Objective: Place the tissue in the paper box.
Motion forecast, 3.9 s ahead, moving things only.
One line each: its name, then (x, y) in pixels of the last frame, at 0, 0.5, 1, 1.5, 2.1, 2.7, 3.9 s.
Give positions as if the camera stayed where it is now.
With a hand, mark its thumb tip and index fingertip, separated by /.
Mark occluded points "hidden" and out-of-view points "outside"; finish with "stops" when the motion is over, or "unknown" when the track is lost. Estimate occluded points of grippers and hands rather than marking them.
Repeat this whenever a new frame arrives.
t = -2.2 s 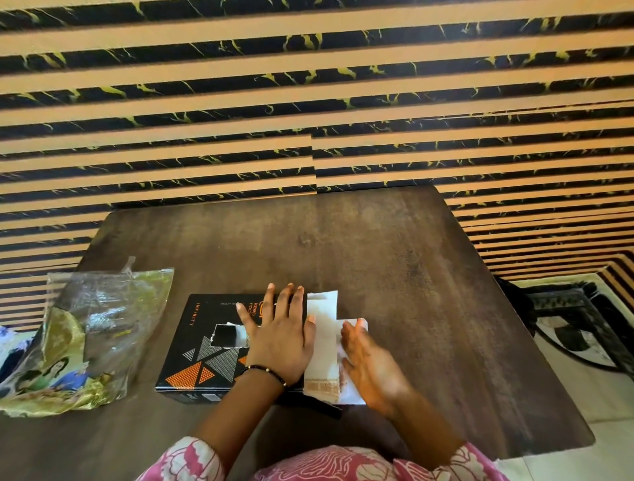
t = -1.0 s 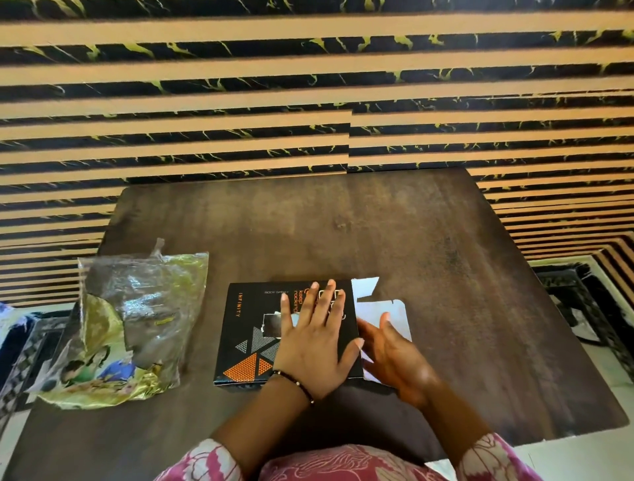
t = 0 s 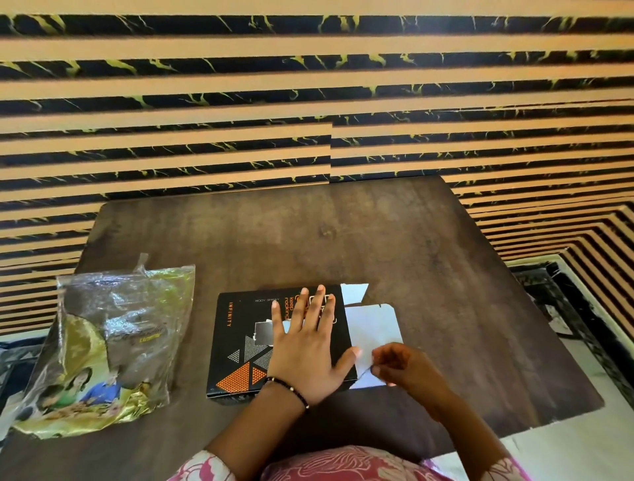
left hand: (361, 343)/(331, 295) (361, 347)/(334, 289) (369, 344)/(337, 291) (373, 360)/(356, 306) (362, 349)/(355, 304) (363, 326)/(341, 281) (356, 316)/(340, 279)
right hand: (370, 369)/(369, 359) (362, 349)/(365, 340) (371, 305)/(353, 307) (376, 351)/(357, 327) (391, 337)/(383, 325) (361, 347)/(362, 316) (341, 361)/(357, 314)

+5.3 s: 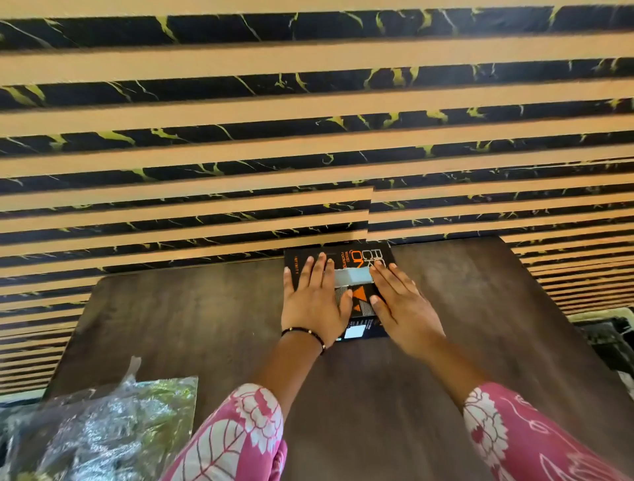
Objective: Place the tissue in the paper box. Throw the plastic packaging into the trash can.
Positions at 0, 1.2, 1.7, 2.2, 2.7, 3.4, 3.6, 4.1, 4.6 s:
black and orange paper box: (340, 292) (343, 269) stops
clear and gold plastic packaging: (109, 436) (109, 436) (274, 379) (292, 379) (335, 400) (352, 435) (352, 467) (356, 480) (366, 469)
left hand: (347, 286)/(330, 254) (263, 460)/(214, 421) outside/(320, 460) outside/(188, 471) outside/(325, 471) outside outside outside outside
right hand: (375, 295)/(374, 263) outside/(341, 447) outside/(400, 469) outside/(394, 430) outside outside/(376, 474) outside outside outside

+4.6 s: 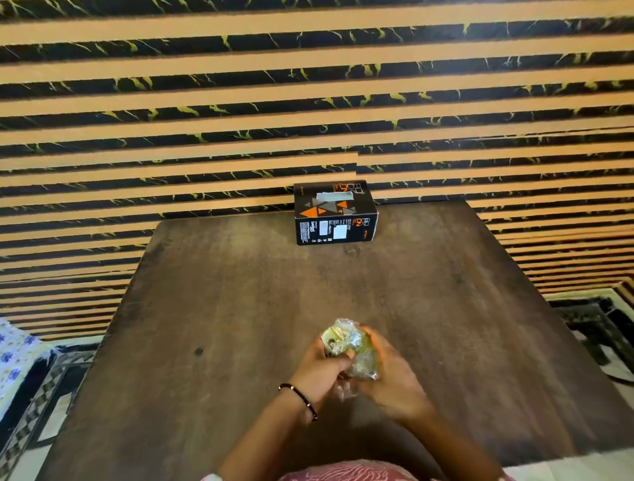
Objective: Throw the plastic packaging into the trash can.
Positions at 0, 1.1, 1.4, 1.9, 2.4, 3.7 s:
clear and gold plastic packaging: (349, 352) outside outside outside outside (515, 317)
left hand: (354, 356)/(353, 341) outside outside outside outside (516, 335)/(500, 319)
right hand: (341, 386)/(349, 327) outside outside outside outside (518, 323)/(518, 323)

